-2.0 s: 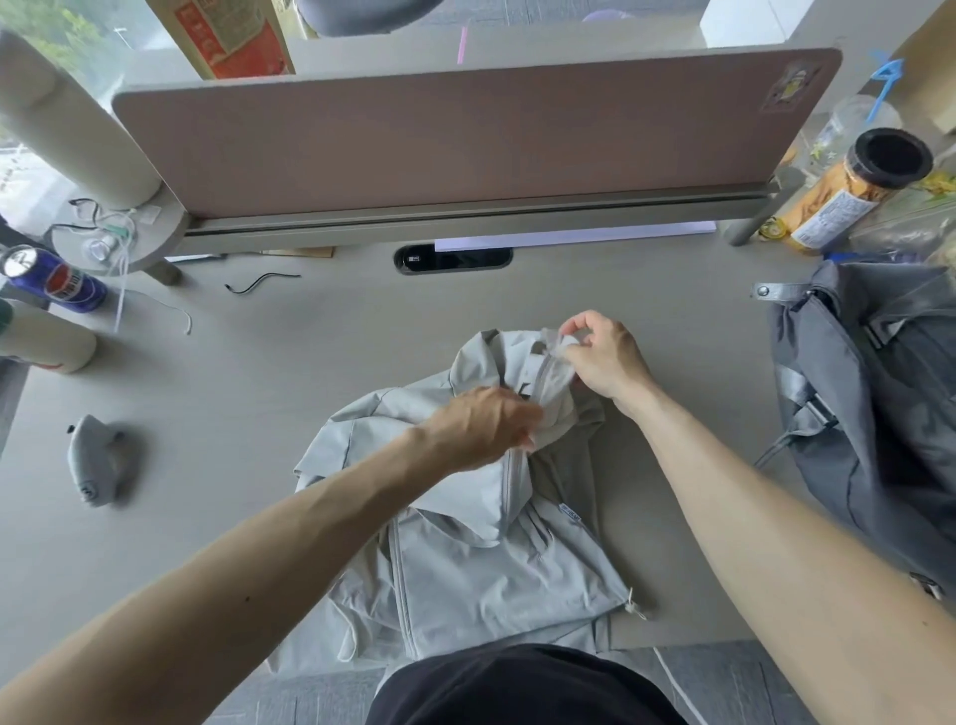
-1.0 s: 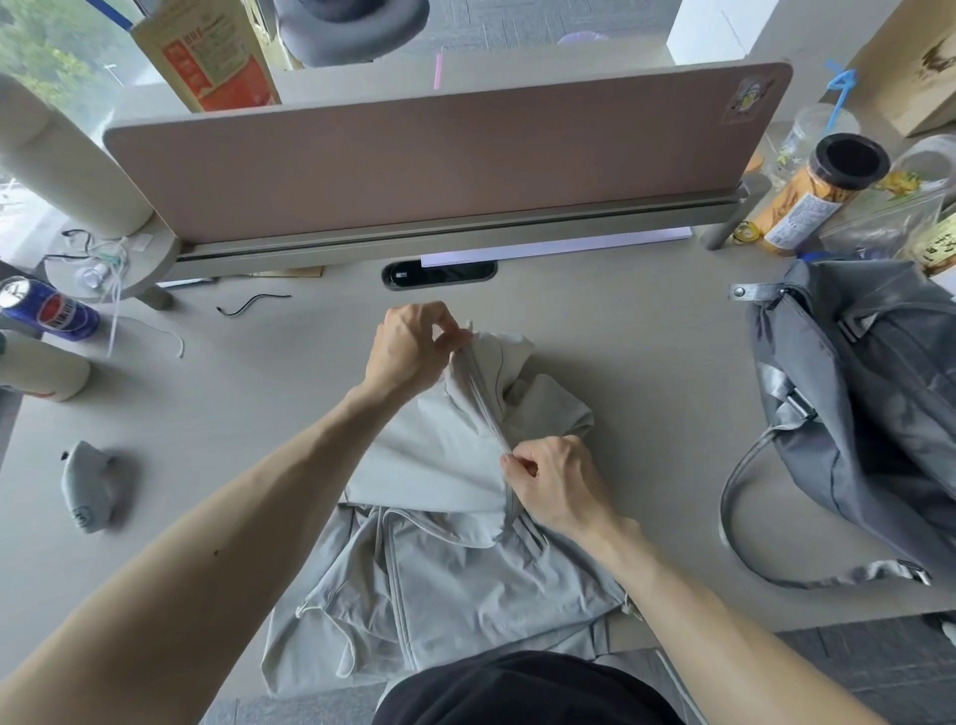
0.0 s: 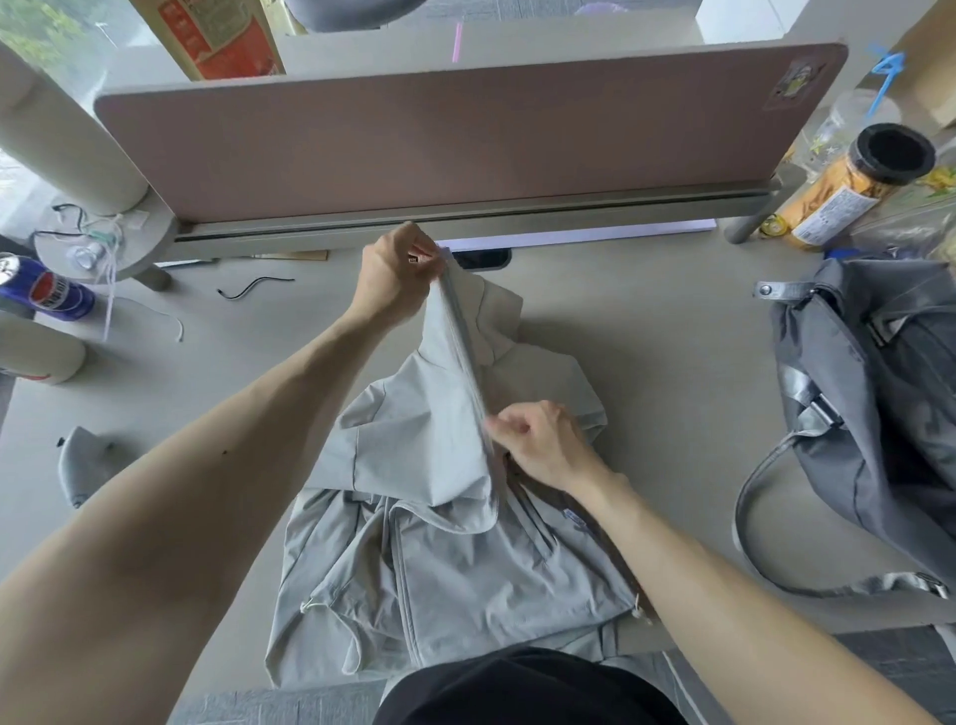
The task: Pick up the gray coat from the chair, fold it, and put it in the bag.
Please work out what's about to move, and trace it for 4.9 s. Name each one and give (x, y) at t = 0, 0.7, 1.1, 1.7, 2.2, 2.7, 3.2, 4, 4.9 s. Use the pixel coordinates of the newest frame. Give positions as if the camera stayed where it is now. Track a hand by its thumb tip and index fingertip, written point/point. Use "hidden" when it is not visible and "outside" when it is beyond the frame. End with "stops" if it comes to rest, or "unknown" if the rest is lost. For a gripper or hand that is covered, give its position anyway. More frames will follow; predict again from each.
light gray zip-up coat: (456, 486) (454, 456) (427, 438) (428, 453) (446, 489) (522, 495) (548, 484) (542, 485) (487, 470)
left hand: (435, 261)/(434, 258) (319, 402)/(325, 394) (324, 362)/(312, 348) (473, 542)/(474, 540) (456, 622)/(446, 610) (510, 643)/(505, 615) (615, 541)/(603, 488) (576, 503)/(558, 506) (307, 463)/(309, 458)
right hand: (489, 417)/(520, 447) (568, 393)/(581, 390) (546, 390)/(581, 391) (575, 501)/(580, 513) (658, 400)/(685, 421) (886, 299)/(903, 293) (927, 309)/outside (821, 359)/(810, 332) (509, 449)/(532, 406)

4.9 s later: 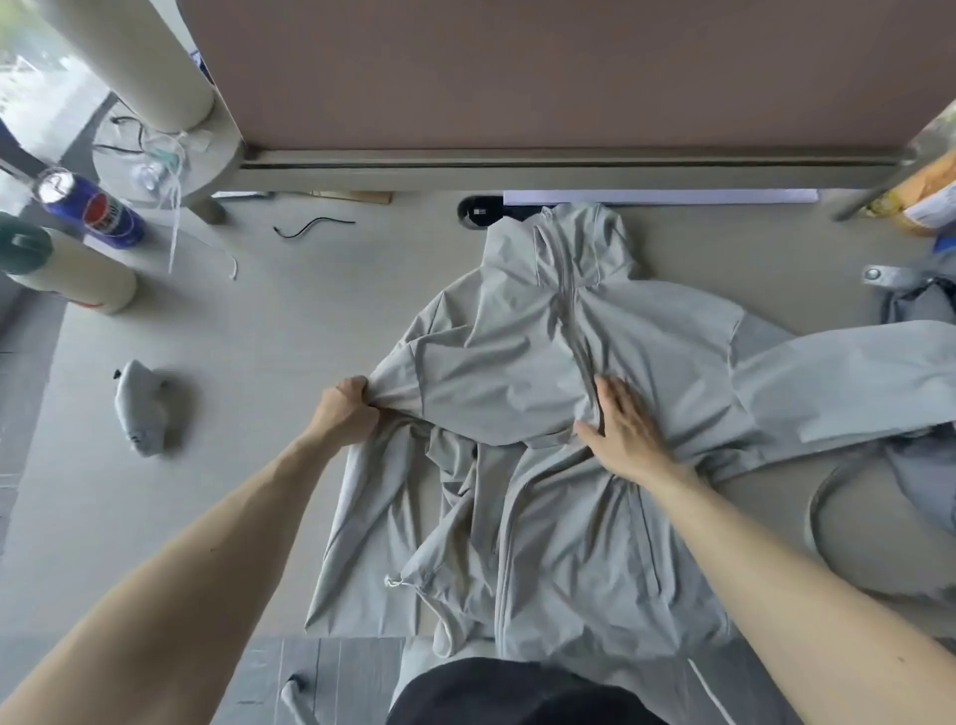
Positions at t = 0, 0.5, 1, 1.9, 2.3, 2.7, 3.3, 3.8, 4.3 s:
light gray zip-up coat: (553, 441) (543, 430) (549, 429) (555, 425) (541, 426) (527, 421) (527, 416) (524, 414) (541, 440)
left hand: (366, 417)/(368, 413) (351, 397)/(314, 381) (214, 356)/(221, 344) (232, 412)/(243, 380) (160, 347)/(152, 340) (44, 280)/(12, 293) (89, 285)/(50, 289) (262, 349)/(240, 358) (415, 552)/(400, 532)
right hand: (576, 421)/(601, 378) (576, 431)/(596, 380) (577, 432)/(596, 380) (480, 423)/(476, 372) (482, 422)/(475, 369) (478, 421)/(477, 366) (437, 363)/(438, 313) (434, 382)/(433, 325) (495, 506)/(513, 475)

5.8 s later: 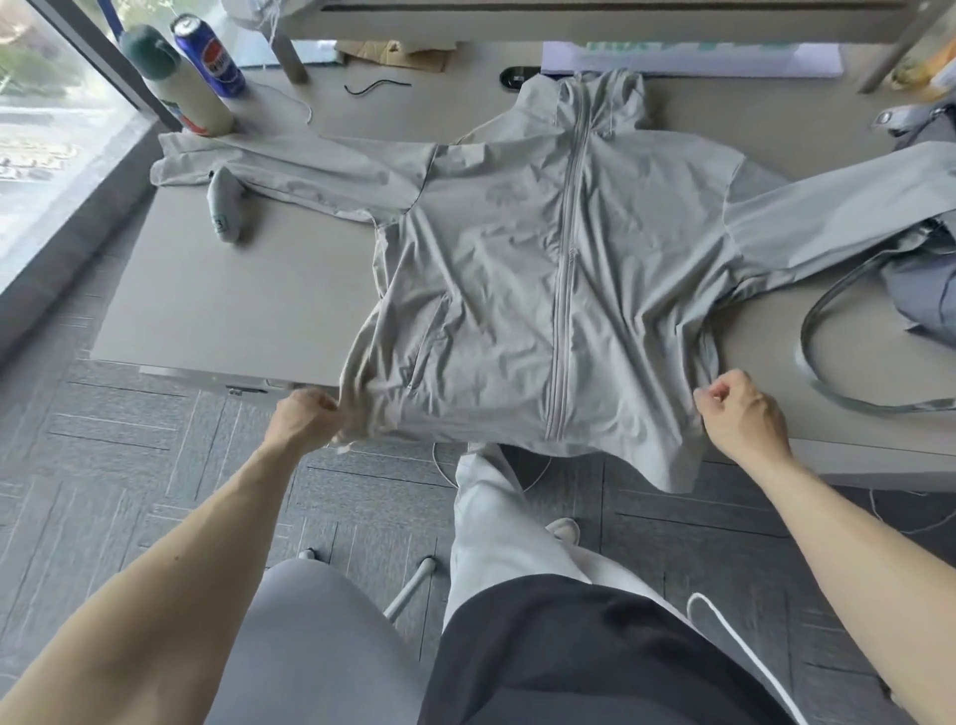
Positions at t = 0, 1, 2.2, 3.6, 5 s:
light gray zip-up coat: (560, 277) (561, 277) (540, 263) (507, 201) (527, 233)
left hand: (334, 415)/(332, 423) (344, 364)/(335, 362) (329, 224)/(308, 226) (214, 115)/(185, 98) (470, 245)/(512, 228)
right hand: (702, 391)/(716, 399) (717, 365)/(730, 373) (485, 254)/(502, 215) (435, 193)/(459, 129) (531, 207)/(524, 195)

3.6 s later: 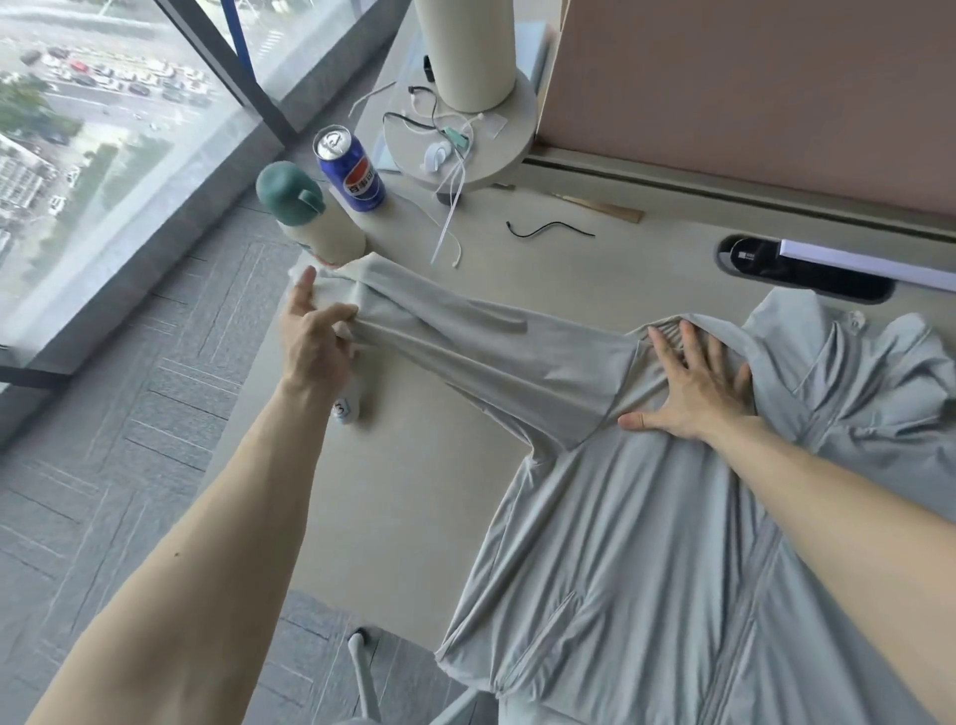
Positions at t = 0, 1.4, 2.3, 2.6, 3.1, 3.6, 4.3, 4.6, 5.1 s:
light gray zip-up coat: (747, 531) (770, 587) (766, 585) (764, 582) (767, 576) (768, 569) (769, 573) (760, 551) (759, 545)
left hand: (360, 314)/(325, 270) (680, 577)/(745, 568) (698, 619)/(728, 602) (635, 434)/(650, 406) (552, 398)/(557, 369) (592, 372)/(594, 342) (633, 476)/(630, 392) (622, 455)/(627, 362) (689, 479)/(716, 398)
right hand: (614, 421)/(655, 326) (775, 533)/(767, 513) (796, 563)/(779, 564) (758, 555)/(769, 548) (933, 557)/(921, 536) (913, 568)/(922, 582) (750, 572)/(815, 517) (734, 545)/(807, 486) (771, 548)/(834, 489)

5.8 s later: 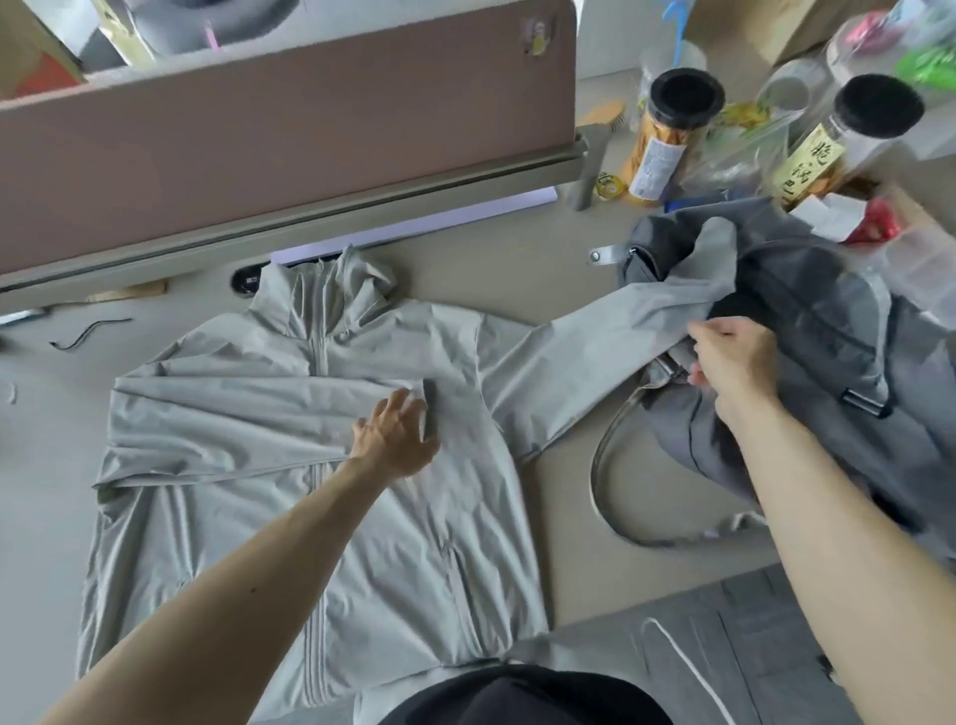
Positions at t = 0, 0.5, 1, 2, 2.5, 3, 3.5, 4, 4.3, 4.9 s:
light gray zip-up coat: (321, 478) (331, 482) (396, 453) (408, 453) (433, 482) (375, 505) (355, 531) (316, 515) (306, 509) (306, 483)
left hand: (438, 438)/(425, 404) (566, 416)/(555, 376) (701, 291)/(680, 272) (713, 249)/(697, 245) (907, 180)/(869, 198) (704, 207)/(697, 251) (488, 242)/(508, 265) (249, 285)/(278, 302) (175, 331)/(200, 343) (130, 431)/(141, 431)
right hand: (692, 322)/(690, 328) (704, 286)/(695, 295) (717, 270)/(716, 245) (876, 225)/(897, 188) (853, 230)/(883, 123) (729, 297)/(727, 194) (585, 341)/(547, 290) (491, 384)/(496, 386) (475, 407)/(457, 357) (423, 388)/(413, 356)

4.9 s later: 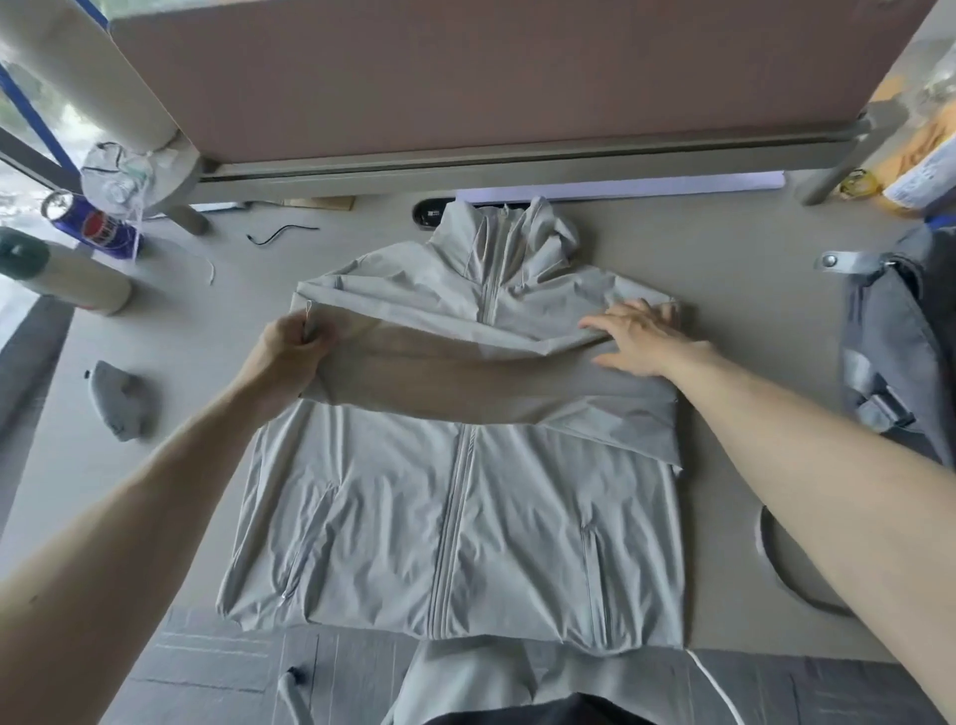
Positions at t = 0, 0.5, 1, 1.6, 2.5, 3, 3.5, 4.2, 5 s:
light gray zip-up coat: (468, 426) (469, 415) (470, 414) (469, 417) (461, 426) (457, 446) (449, 477) (427, 602) (437, 477)
left hand: (333, 334)/(346, 337) (329, 324)/(324, 325) (325, 338)/(325, 318) (378, 360)/(372, 325) (314, 436)/(285, 398) (266, 579)/(237, 576) (267, 660)/(263, 651) (194, 689)/(194, 598) (192, 428)/(202, 412)
right hand: (592, 361)/(585, 325) (600, 339)/(617, 305) (604, 447)/(606, 409) (564, 401)/(586, 368) (597, 452)/(633, 421) (666, 646)/(685, 650) (613, 668)/(623, 667) (695, 723)/(676, 717) (745, 483)/(735, 468)

